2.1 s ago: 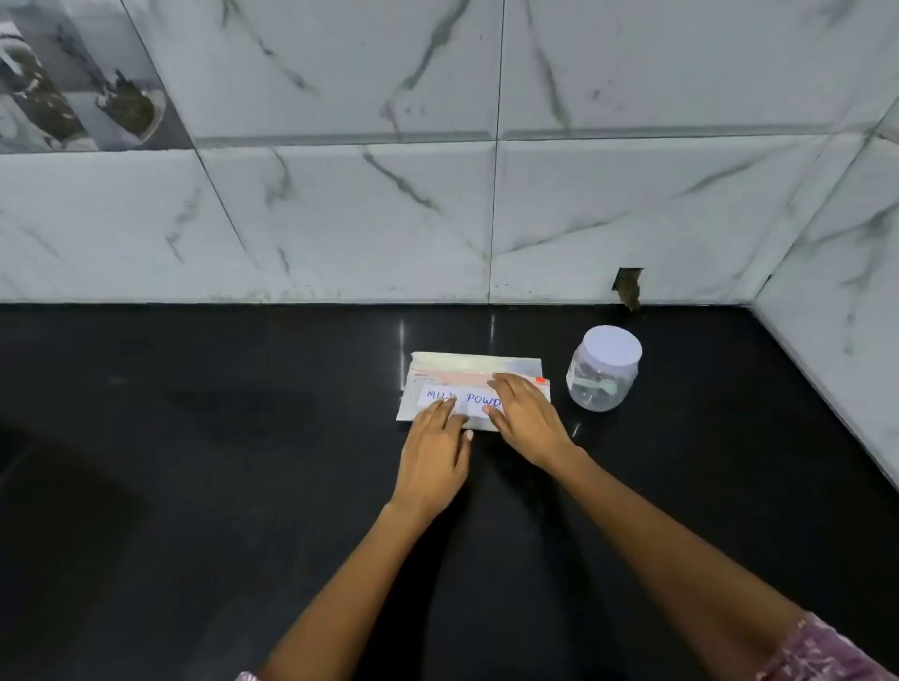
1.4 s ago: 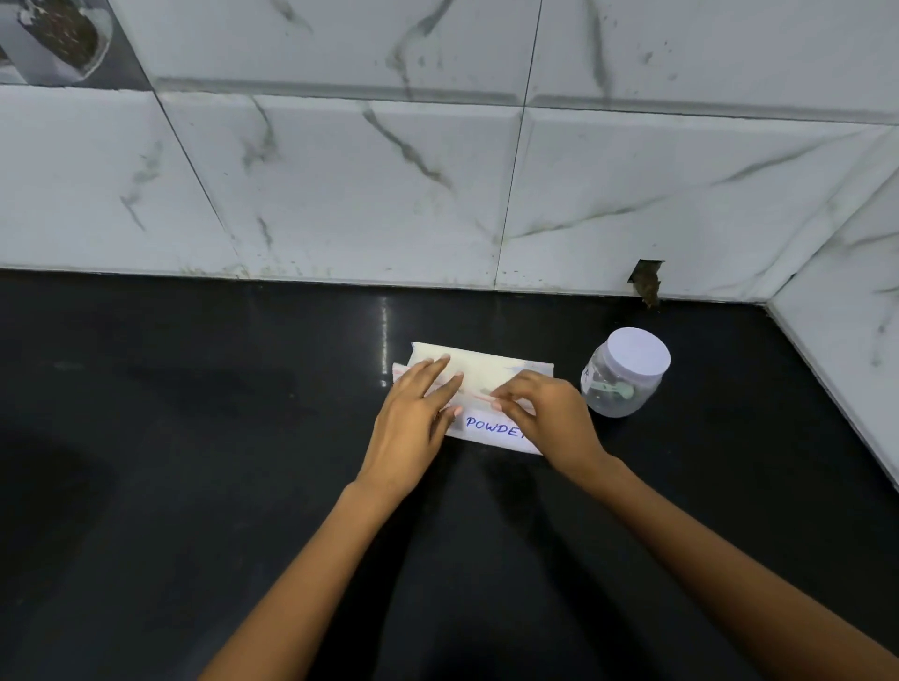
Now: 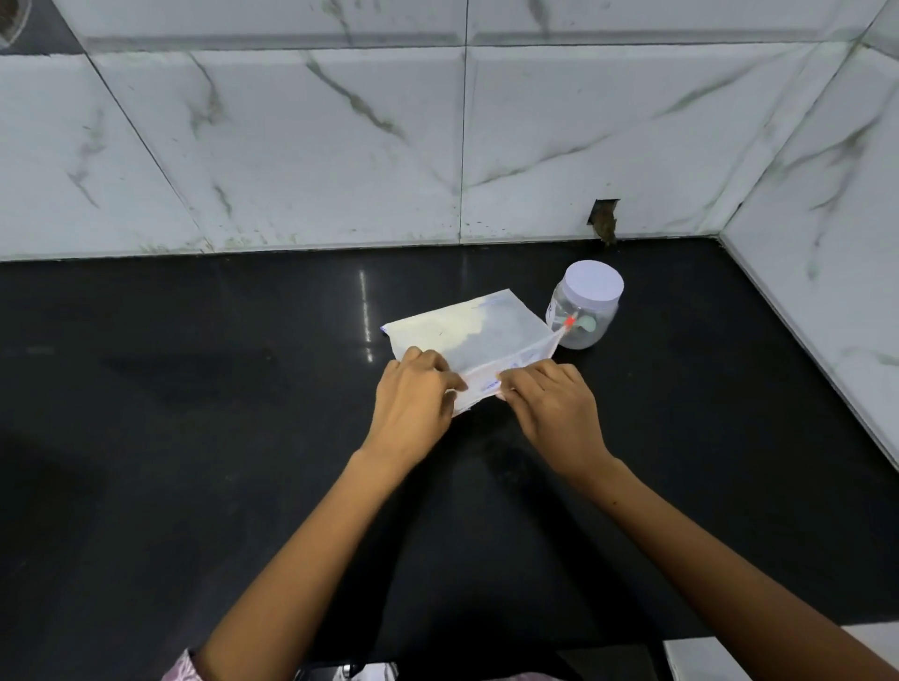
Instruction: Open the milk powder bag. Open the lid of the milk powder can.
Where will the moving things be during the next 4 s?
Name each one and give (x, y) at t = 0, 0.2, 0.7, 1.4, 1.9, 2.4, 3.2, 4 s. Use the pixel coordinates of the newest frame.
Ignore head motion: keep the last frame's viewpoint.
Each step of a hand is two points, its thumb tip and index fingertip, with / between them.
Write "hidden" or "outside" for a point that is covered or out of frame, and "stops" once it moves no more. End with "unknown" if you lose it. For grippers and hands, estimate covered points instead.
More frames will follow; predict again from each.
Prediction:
clear zip bag labelled MILK POWDER: (473, 345) (476, 358) (483, 372) (487, 381) stops
small clear plastic jar: (580, 313) (580, 313) (580, 313) (580, 313) (577, 318) (645, 384) (661, 389) (688, 387)
round pale lavender jar lid: (593, 282) (593, 282) (593, 282) (593, 282) (587, 280) (660, 358) (657, 364) (674, 354)
left hand: (450, 387)/(467, 372) (438, 422)/(464, 403) (440, 478)/(469, 431) (549, 410)/(553, 384) (579, 357)/(560, 328) (682, 399)/(638, 349) (683, 400)/(638, 356) (686, 400)/(632, 349)
right hand: (510, 382)/(510, 386) (521, 405)/(522, 402) (583, 422)/(564, 398) (616, 350)/(619, 331) (566, 295)/(588, 276) (636, 375)/(662, 340) (643, 395)/(646, 332) (667, 383)/(642, 334)

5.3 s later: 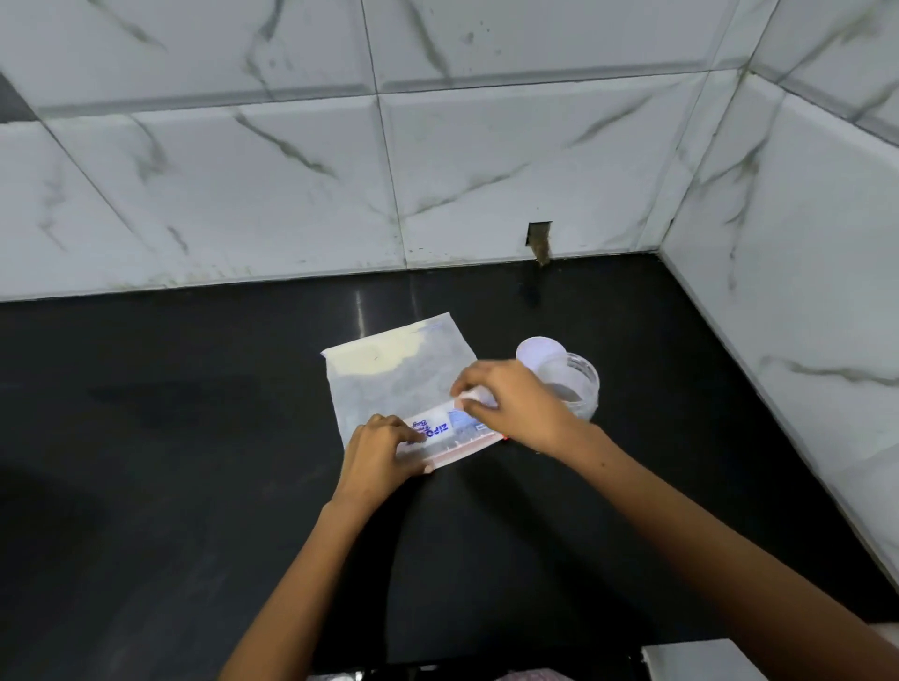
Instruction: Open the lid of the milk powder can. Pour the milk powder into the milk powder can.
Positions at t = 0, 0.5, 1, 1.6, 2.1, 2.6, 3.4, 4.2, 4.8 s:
clear zip bag labelled MILK POWDER: (410, 389) (390, 386) (371, 320) (379, 363) (361, 357) (381, 359) (394, 336) (499, 296) (460, 331)
small clear plastic jar: (572, 389) (572, 389) (572, 389) (572, 389) (572, 389) (542, 409) (396, 437) stops
left hand: (429, 462)/(424, 434) (390, 438)/(394, 432) (292, 307)/(331, 290) (411, 304)/(416, 275) (404, 294)/(433, 281) (409, 293)/(432, 286) (419, 244)/(438, 238) (465, 200)/(472, 194) (357, 295)/(354, 288)
right hand: (462, 399)/(453, 394) (450, 441)/(439, 436) (412, 306)/(416, 298) (424, 292)/(415, 284) (481, 305)/(462, 274) (529, 420)/(523, 356) (365, 456)/(393, 379) (568, 341)/(575, 332) (557, 305)/(555, 303)

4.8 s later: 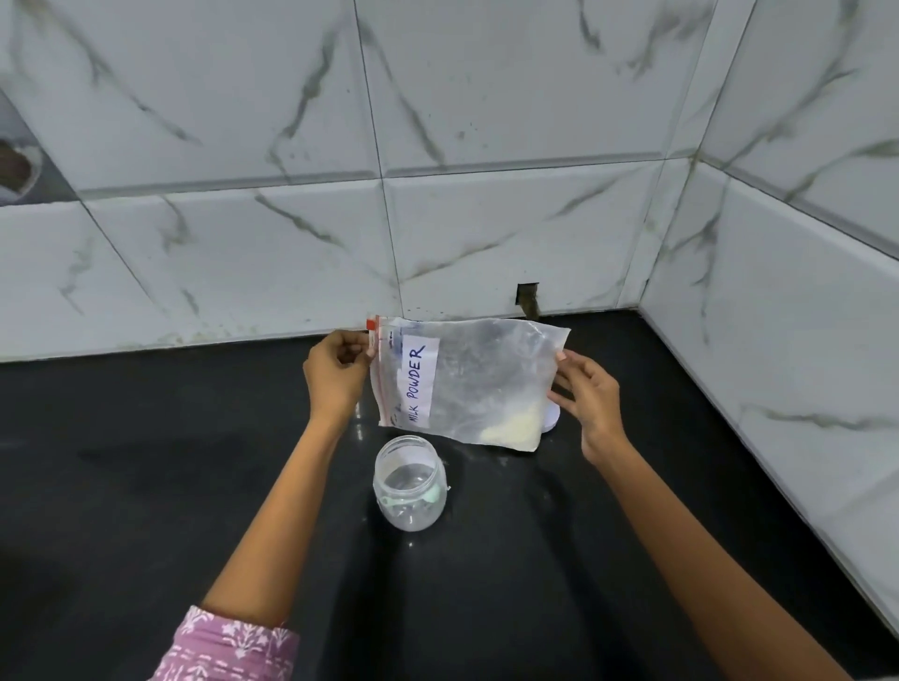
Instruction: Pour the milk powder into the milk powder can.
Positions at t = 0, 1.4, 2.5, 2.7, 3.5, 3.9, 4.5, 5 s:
clear zip bag labelled MILK POWDER: (466, 382) (461, 375) (444, 318) (450, 333) (426, 345) (423, 356) (417, 369) (409, 373)
left hand: (372, 350)/(369, 343) (379, 399)/(380, 389) (337, 363)/(330, 349) (345, 384)/(344, 380) (357, 430)/(364, 428) (359, 451)/(364, 444) (350, 459)/(360, 449) (353, 464)/(361, 456)
right hand: (556, 357)/(554, 355) (529, 418)/(534, 418) (542, 392)/(540, 378) (561, 403)/(560, 381) (552, 376)/(547, 358) (547, 357)/(539, 360) (546, 345)/(535, 355) (545, 372)/(538, 358)

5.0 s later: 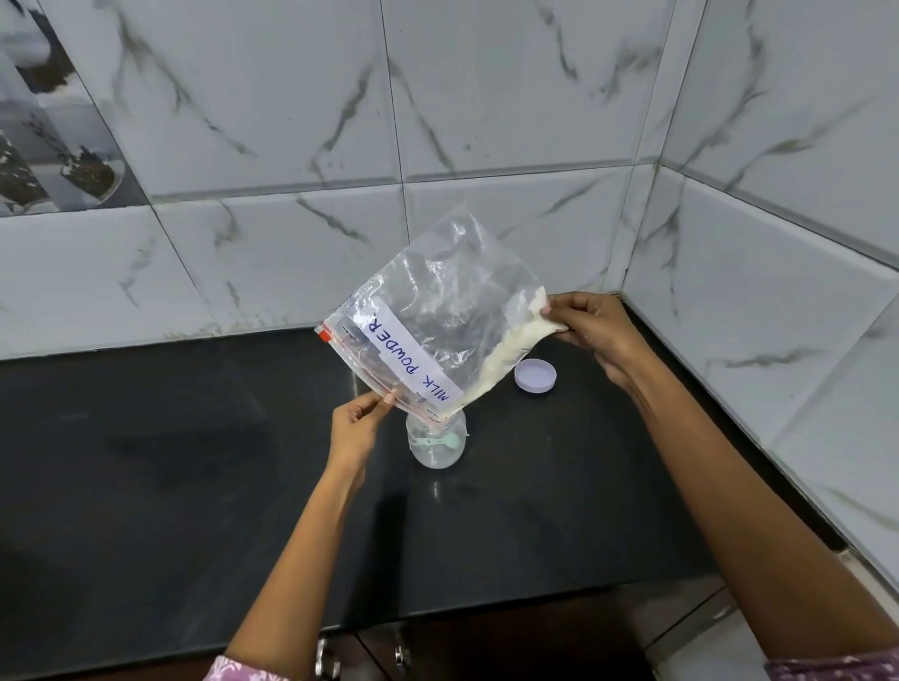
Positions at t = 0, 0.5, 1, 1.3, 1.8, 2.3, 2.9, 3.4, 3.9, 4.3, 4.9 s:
clear zip bag labelled MILK POWDER: (440, 319) (442, 319) (441, 315) (437, 317) (433, 321) (436, 322) (444, 321) (437, 325) (429, 314) (409, 314) (416, 322)
left hand: (396, 395)/(402, 388) (390, 392)/(396, 387) (395, 392)/(401, 389) (393, 392)/(398, 393) (396, 400)/(399, 398) (400, 406)/(388, 406) stops
right hand: (545, 311)/(538, 304) (550, 313)/(552, 308) (554, 296)/(554, 296) (545, 287)/(544, 286) (542, 286)/(539, 287) (541, 281)/(538, 282) (540, 345)/(547, 327) (518, 340)/(521, 324) (489, 358)/(491, 353) (475, 347)/(475, 343) (499, 327)/(495, 319)

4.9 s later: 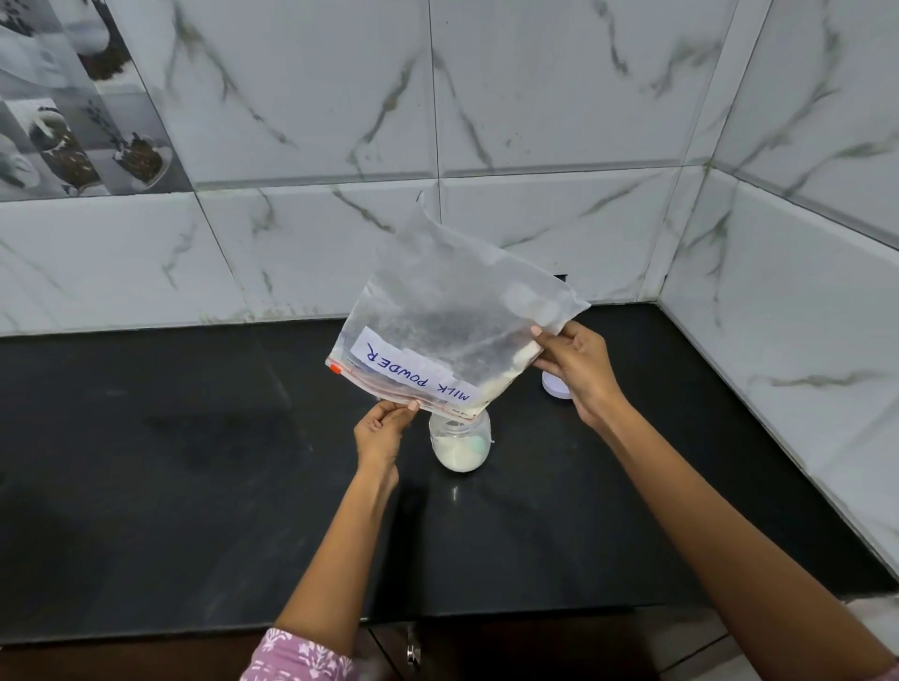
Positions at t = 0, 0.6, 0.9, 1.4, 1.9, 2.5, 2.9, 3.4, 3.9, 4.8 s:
clear zip bag labelled MILK POWDER: (447, 320) (432, 315) (424, 318) (411, 323) (412, 385) (429, 362) (441, 339) (449, 348) (449, 330) (454, 318)
left hand: (418, 407)/(411, 404) (418, 412)/(409, 409) (417, 413)/(409, 410) (418, 416)/(410, 413) (421, 417)/(414, 407) (422, 410)/(414, 403) (419, 403)/(420, 398) (428, 396)/(435, 388) stops
right hand: (533, 329)/(528, 321) (501, 330)/(511, 327) (503, 324)/(512, 321) (511, 323)/(516, 311) (487, 350)/(496, 370) (476, 338)/(473, 336) (492, 355)/(490, 340) (503, 358)/(502, 335) (517, 315)/(515, 305) (523, 313)/(516, 306)

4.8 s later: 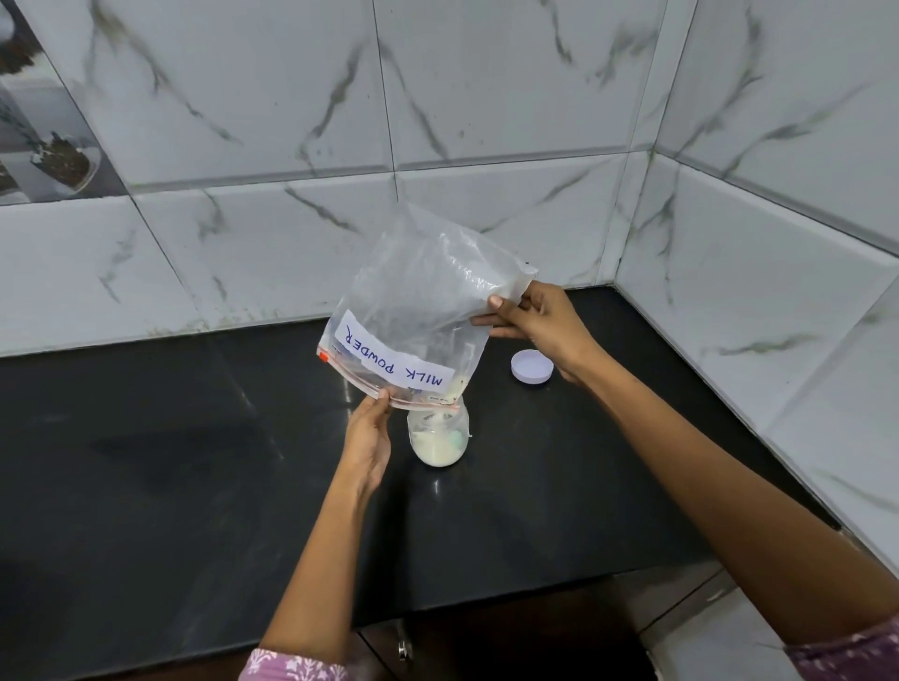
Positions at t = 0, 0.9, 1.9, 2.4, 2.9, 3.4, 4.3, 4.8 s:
clear zip bag labelled MILK POWDER: (421, 312) (415, 340) (402, 356) (403, 355) (414, 361) (409, 354) (406, 313) (388, 321)
left hand: (389, 389)/(402, 380) (386, 397)/(381, 379) (381, 398)/(374, 382) (383, 398)/(378, 384) (387, 403)/(382, 385) (391, 394)/(385, 378) (388, 392)/(388, 376) (384, 398)/(386, 393)
right hand: (490, 302)/(482, 296) (454, 356)/(454, 353) (445, 383)/(442, 385) (441, 369)/(449, 363) (432, 387)/(445, 383) (445, 378)/(454, 371) (483, 269)/(477, 248) (449, 296)/(471, 280)

